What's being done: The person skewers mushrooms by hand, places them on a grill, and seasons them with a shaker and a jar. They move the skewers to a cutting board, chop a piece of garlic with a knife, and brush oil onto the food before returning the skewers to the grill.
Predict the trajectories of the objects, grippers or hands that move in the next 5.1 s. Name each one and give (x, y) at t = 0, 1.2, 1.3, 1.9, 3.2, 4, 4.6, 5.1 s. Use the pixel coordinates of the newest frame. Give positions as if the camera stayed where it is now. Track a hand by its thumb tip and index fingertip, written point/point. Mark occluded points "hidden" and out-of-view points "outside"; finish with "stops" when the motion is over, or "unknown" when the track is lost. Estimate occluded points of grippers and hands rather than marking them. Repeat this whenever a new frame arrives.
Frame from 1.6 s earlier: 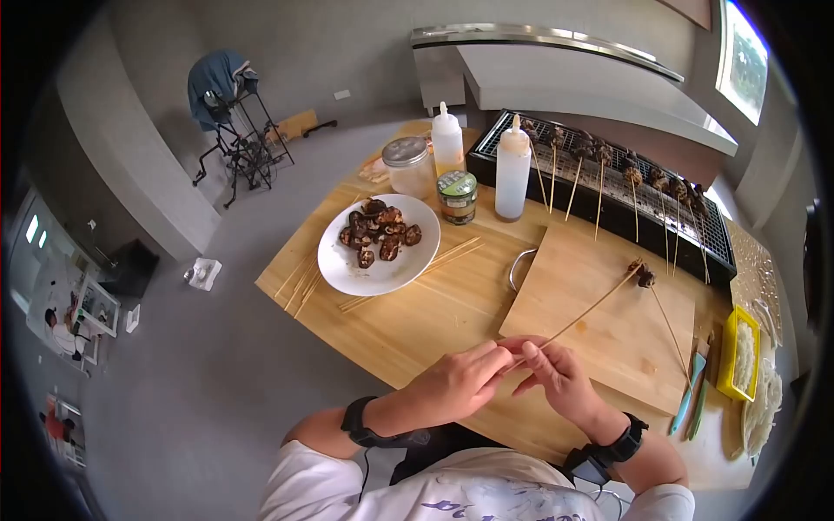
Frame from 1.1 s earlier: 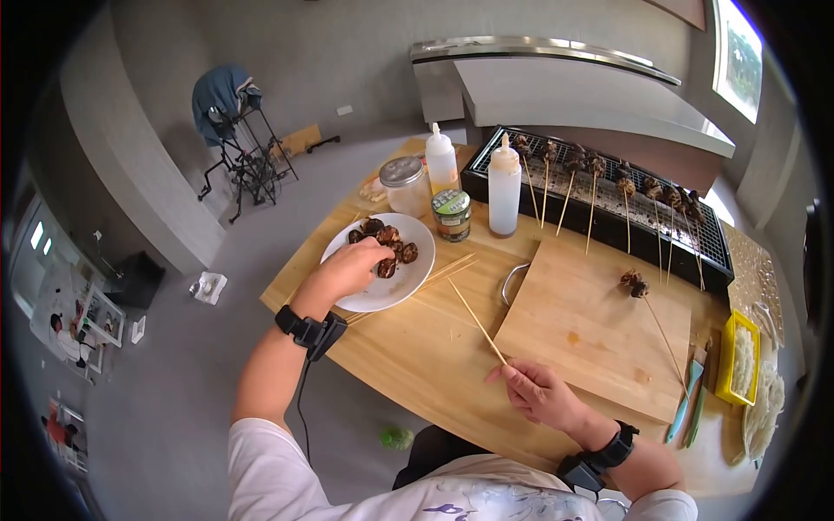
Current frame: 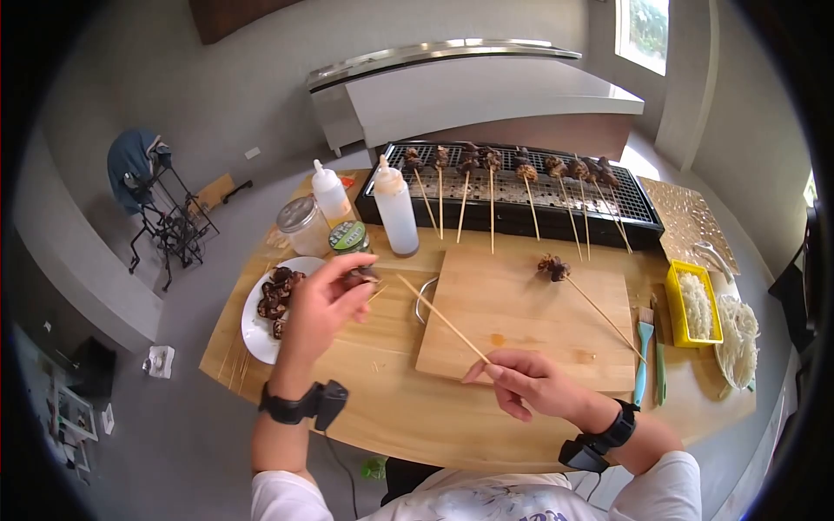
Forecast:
bamboo skewer: (452, 328) (478, 338) (478, 339) (479, 340) (485, 340) (493, 341) stops
brown mushroom: (362, 274) (429, 289) (432, 292) (433, 294) (442, 299) (446, 306) (449, 311) (460, 320)
left hand: (368, 289)/(371, 260) (430, 302)/(428, 275) (434, 307)/(433, 278) (433, 306)/(437, 280) (439, 312)/(450, 288) (445, 317)/(453, 289) (453, 321)/(461, 296) (459, 330)/(470, 305)
right hand: (489, 369)/(466, 386) (513, 377)/(497, 389) (514, 377)/(497, 389) (514, 377)/(495, 390) (523, 379)/(506, 361) stops

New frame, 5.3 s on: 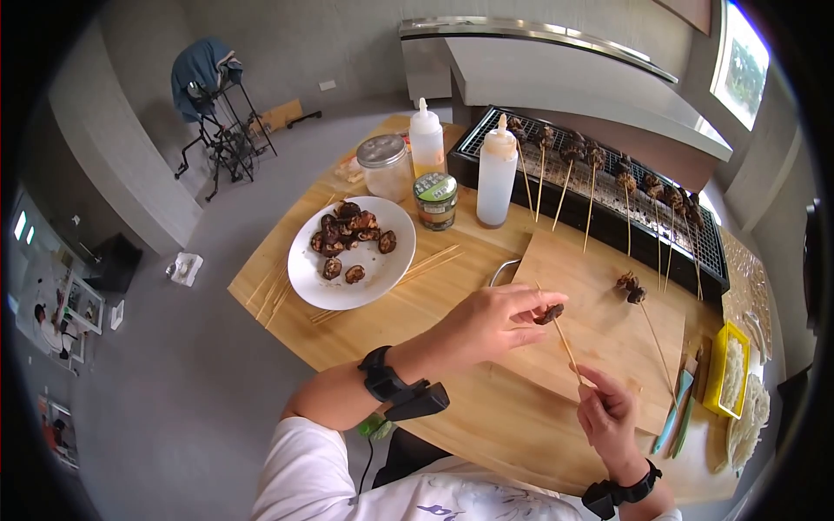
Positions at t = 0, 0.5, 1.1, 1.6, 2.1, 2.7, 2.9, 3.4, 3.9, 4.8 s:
bamboo skewer: (564, 341) (555, 344) (549, 351) (559, 344) (555, 345) (554, 344) (553, 344) (559, 346) (562, 346) (632, 325)
brown mushroom: (549, 314) (537, 322) (527, 328) (533, 324) (530, 324) (531, 324) (531, 324) (535, 322) (537, 319) (614, 293)
brown mushroom: hidden hidden (355, 217) (502, 267) (514, 282) (512, 285) (514, 289) (524, 299) (528, 299) (606, 280)
left hand: (541, 331)/(562, 299) (364, 228)/(373, 203) (366, 219)/(362, 206) (508, 266)/(514, 251) (517, 282)/(513, 267) (517, 298)/(509, 273) (517, 304)/(510, 282) (524, 317)/(525, 294) (526, 315)/(527, 292) (505, 283)/(503, 268)
right hand: (581, 394)/(574, 370) (575, 397)/(566, 375) (570, 403)/(559, 381) (579, 403)/(568, 378) (574, 399)/(563, 379) (575, 399)/(564, 380) (574, 398)/(564, 378) (576, 399)/(566, 377) (580, 396)/(568, 374) (643, 356)/(643, 351)

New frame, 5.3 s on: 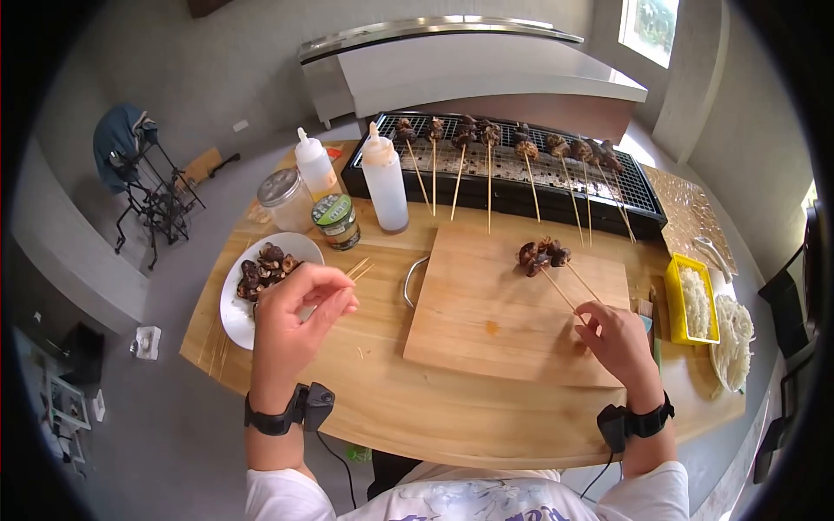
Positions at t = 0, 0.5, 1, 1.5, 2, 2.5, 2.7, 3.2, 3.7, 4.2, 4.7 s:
bamboo skewer: (564, 297) (573, 317) stops
bamboo skewer: hidden hidden hidden (305, 318) (506, 338) (459, 335) (413, 335) (394, 368) stops
bamboo skewer: hidden (309, 311) (309, 311) (313, 319) (297, 327) stops
small brown mushroom: (280, 311) (280, 311) (280, 311) (280, 311) (280, 311) (280, 310) (280, 310) (296, 314) (318, 322) (322, 325) (331, 327)
left hand: (347, 292)/(344, 286) (291, 371)/(282, 355) (273, 370)/(268, 364) (276, 383)/(274, 390) (409, 411)/(407, 408) (296, 318)/(291, 297) (281, 319)/(281, 297) (292, 321)/(288, 290) (312, 327)/(309, 302) (317, 334)/(311, 313) (330, 342)/(322, 321)
right hand: (581, 329)/(583, 316) (547, 363)/(542, 354) (482, 413)/(471, 409) (463, 419)/(451, 416) (459, 399)/(446, 386) (475, 372)/(465, 391) (464, 385)/(458, 402) (461, 404)/(453, 413) (461, 400)/(456, 412) (461, 402)/(456, 411) (463, 403)/(452, 402)

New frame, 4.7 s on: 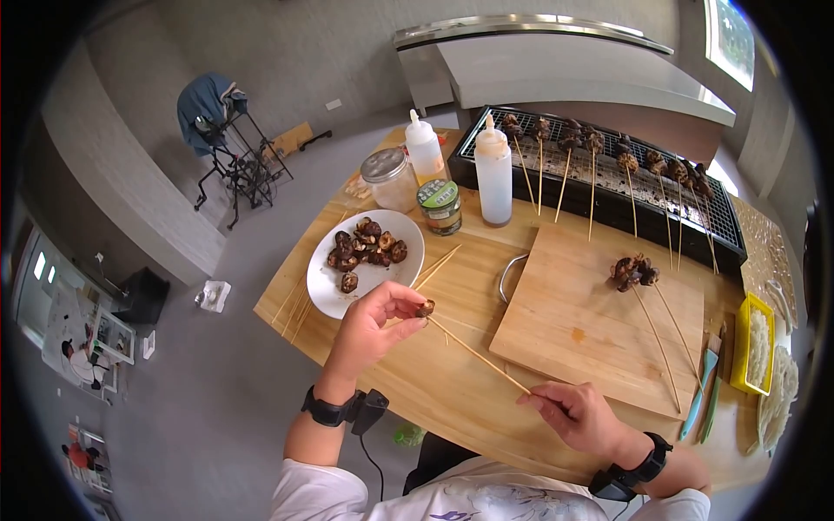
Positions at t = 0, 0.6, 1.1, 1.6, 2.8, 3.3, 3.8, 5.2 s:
small brown mushroom: (425, 309) (450, 322) (447, 327) stops
brown mushroom: (349, 281) (349, 281) (350, 283) (360, 281) (412, 313) (424, 326) (432, 330) (430, 323)
left hand: (422, 323)/(419, 301) (438, 324)/(433, 300) (349, 294)/(350, 274) (366, 297)/(360, 272) (414, 328)/(415, 298) (426, 339)/(430, 313) (435, 341)/(439, 315) (359, 277)/(359, 268)

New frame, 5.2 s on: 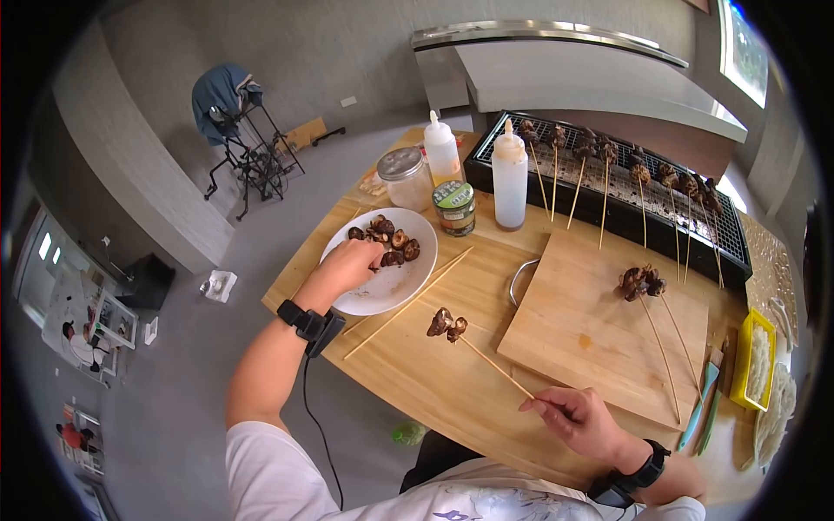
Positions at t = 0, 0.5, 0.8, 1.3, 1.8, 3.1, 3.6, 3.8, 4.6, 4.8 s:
small dark mushroom piece: hidden (362, 273) (412, 296) (424, 295) (438, 303) (444, 308) (447, 310) (446, 305) stops
left hand: (370, 274)/(372, 264) (369, 284)/(364, 268) (419, 289)/(406, 280) (417, 292)/(427, 282) (422, 294)/(433, 290) (425, 303)/(430, 299) (434, 310)/(436, 304) (432, 308)/(432, 291) (435, 323)/(442, 300) (432, 325)/(439, 296)

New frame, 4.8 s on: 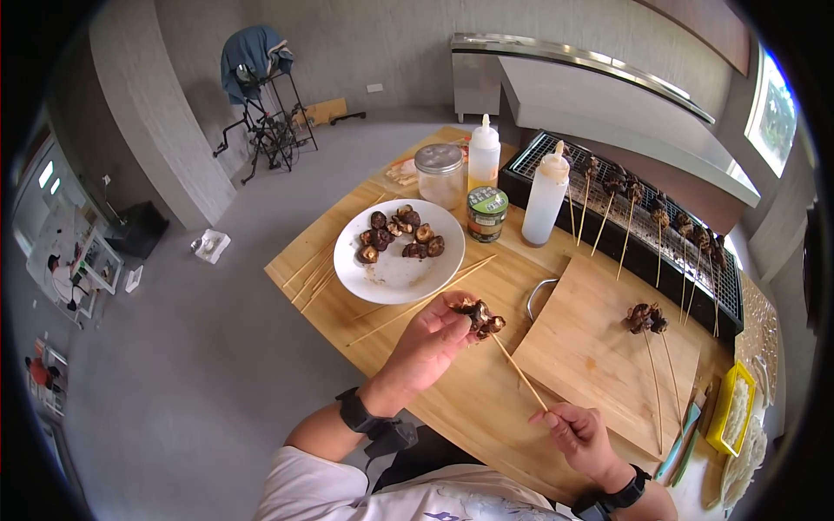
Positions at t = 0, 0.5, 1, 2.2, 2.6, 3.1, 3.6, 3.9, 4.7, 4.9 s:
bamboo skewer: (516, 369) (516, 367) (517, 368) (518, 370) (569, 334) (633, 356) (634, 366) (636, 381) stops
small brown mushroom: (491, 327) (492, 324) (494, 325) (495, 326) (541, 281) (620, 313) stops
brown mushroom: (480, 317) (477, 316) (477, 316) (482, 317) (524, 271) (612, 307) stops
small dark mushroom piece: (465, 307) (461, 307) (461, 308) (470, 309) (511, 261) (606, 302) stops
left hand: (465, 325)/(473, 297) (484, 332)/(489, 313) (483, 329)/(495, 314) (474, 321)/(493, 302) (467, 270)/(483, 244) (564, 378)/(581, 364) (561, 349)/(576, 340) (556, 347)/(567, 341) (552, 351)/(562, 344) (552, 352)/(562, 343)
right hand: (547, 418)/(533, 425) (547, 418)/(533, 423) (548, 417)/(534, 423) (548, 420)/(535, 421) (602, 395)/(591, 393) (645, 394)/(646, 394) (650, 402)/(655, 397) (740, 320)/(738, 325) (700, 297)/(687, 301) (696, 290)/(680, 290)

